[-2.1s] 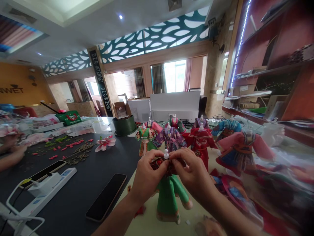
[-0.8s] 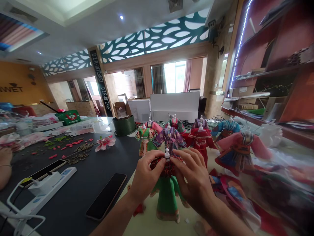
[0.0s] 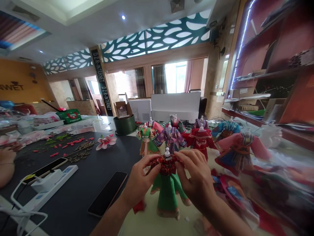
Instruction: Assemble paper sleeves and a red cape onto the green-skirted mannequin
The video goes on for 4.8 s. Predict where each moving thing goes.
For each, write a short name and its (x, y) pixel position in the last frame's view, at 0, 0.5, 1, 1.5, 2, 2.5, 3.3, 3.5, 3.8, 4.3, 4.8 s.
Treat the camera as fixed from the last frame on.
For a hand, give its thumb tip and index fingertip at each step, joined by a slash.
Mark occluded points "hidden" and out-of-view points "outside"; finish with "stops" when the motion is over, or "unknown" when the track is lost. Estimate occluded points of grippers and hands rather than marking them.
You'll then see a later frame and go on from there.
mannequin with green skirt and red cape: (168, 182) (168, 182) (171, 178) (173, 180) (176, 178) (175, 178) (176, 178) (176, 178) (176, 177) (177, 178) (177, 180)
left hand: (161, 163)/(163, 156) (158, 171)/(160, 167) (149, 173)/(151, 168) (154, 167)/(153, 163) (153, 165)/(154, 165) (153, 166)/(151, 161) (156, 165)/(152, 161) (155, 166)/(151, 161) (160, 198)/(159, 197) (162, 202)/(161, 200) (162, 200)/(159, 193)
right hand: (179, 161)/(173, 154) (165, 152)/(167, 156) (169, 149)/(165, 152) (171, 151)/(166, 149) (199, 158)/(196, 161) (198, 164)/(193, 160) (198, 166)/(197, 164) (200, 167)/(198, 165) (205, 199)/(206, 206) unknown

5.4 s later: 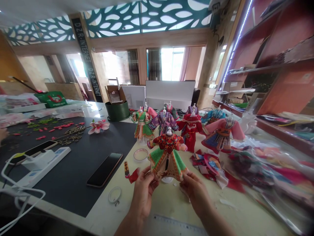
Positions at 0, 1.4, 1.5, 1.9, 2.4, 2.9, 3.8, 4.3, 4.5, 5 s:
mannequin with green skirt and red cape: (168, 154) (169, 153) (169, 153) (169, 153) (169, 153) (170, 154) (171, 146) stops
left hand: (156, 171)/(153, 166) (153, 171)/(149, 167) (152, 172)/(148, 168) (147, 170)/(143, 167) (146, 161)/(143, 159) (170, 128)/(170, 128) (174, 122)/(173, 124) (176, 123)/(175, 124) (175, 122)/(174, 121) (123, 141)/(125, 139)
right hand: (182, 172)/(183, 174) (183, 175)/(184, 172) (185, 177)/(186, 173) (191, 178)/(191, 175) (193, 174)/(192, 172) (192, 174)/(190, 174) (194, 172)/(193, 172) (194, 172)/(193, 171) (193, 172)/(193, 171) (191, 175)/(192, 173)

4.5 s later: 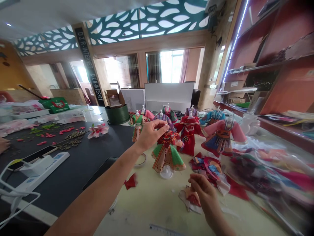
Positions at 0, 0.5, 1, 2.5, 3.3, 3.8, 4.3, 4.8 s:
tan sleeve piece with red pattern: (192, 199) (192, 199) (192, 199) (190, 194) (197, 194) (191, 192) (180, 209) (173, 205)
small red folded piece: (131, 182) (131, 182) (131, 182) (139, 187) (137, 185) stops
left hand: (169, 126)/(169, 125) (115, 146)/(118, 145) (114, 170)/(117, 169) (138, 185)/(138, 187) (137, 181)/(136, 178) (134, 181)/(132, 169) (181, 210)/(181, 201) (167, 190)/(169, 195)
right hand: (190, 178)/(190, 177) (189, 181)/(190, 179) (188, 182)/(189, 179) (195, 188)/(196, 192) (197, 180)/(197, 183) (195, 182)/(194, 183) (184, 192)/(184, 196) (182, 191)/(182, 191)

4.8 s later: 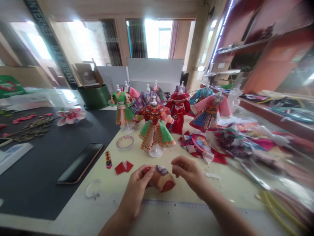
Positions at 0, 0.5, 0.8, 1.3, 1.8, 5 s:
tan sleeve piece with red pattern: (162, 179) (164, 181) (169, 181) (172, 166) (180, 167) (199, 153)
left hand: (156, 166)/(158, 170) (157, 169)/(156, 168) (162, 167)/(159, 164) (165, 198)/(168, 192) (131, 180)/(134, 179) unknown
right hand: (171, 165)/(171, 165) (167, 178)/(164, 175) (168, 175)/(166, 175) (176, 161)/(177, 167) (179, 155)/(181, 151) (199, 159)/(197, 161)

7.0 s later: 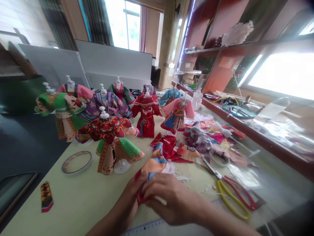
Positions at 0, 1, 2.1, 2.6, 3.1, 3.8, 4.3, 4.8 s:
blue, tan and magenta doll garment: (154, 170) (150, 178) (153, 170) (153, 174) (155, 172) (149, 182) stops
left hand: (149, 171)/(152, 170) (144, 166)/(146, 173) (136, 163)/(142, 159) (139, 168)/(141, 167) (149, 178)/(142, 169) (153, 173)/(151, 166) (150, 170)/(149, 168) (149, 169)/(148, 174)
right hand: (152, 197)/(147, 200) (193, 138)/(192, 140) (183, 146)/(182, 155) (185, 143)/(186, 148) (179, 149)/(180, 146) (161, 175)/(156, 162) (161, 174)/(156, 168) (161, 164)/(161, 169)

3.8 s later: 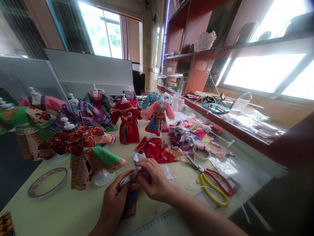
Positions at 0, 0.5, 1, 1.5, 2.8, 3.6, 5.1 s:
blue, tan and magenta doll garment: (133, 189) (131, 188) (130, 189) (125, 193) (119, 198) (120, 197) (118, 203)
left hand: (134, 179)/(134, 172) (129, 177)/(132, 175) (129, 175)/(130, 181) (128, 175)/(131, 176) (123, 173)/(126, 173) (121, 172)/(127, 177) (89, 195)/(93, 189)
right hand: (142, 179)/(136, 167) (144, 178)/(137, 173) (143, 168)/(143, 173) (141, 168)/(146, 175) (142, 173)/(141, 174) (142, 172)/(142, 171) (153, 156)/(153, 154)

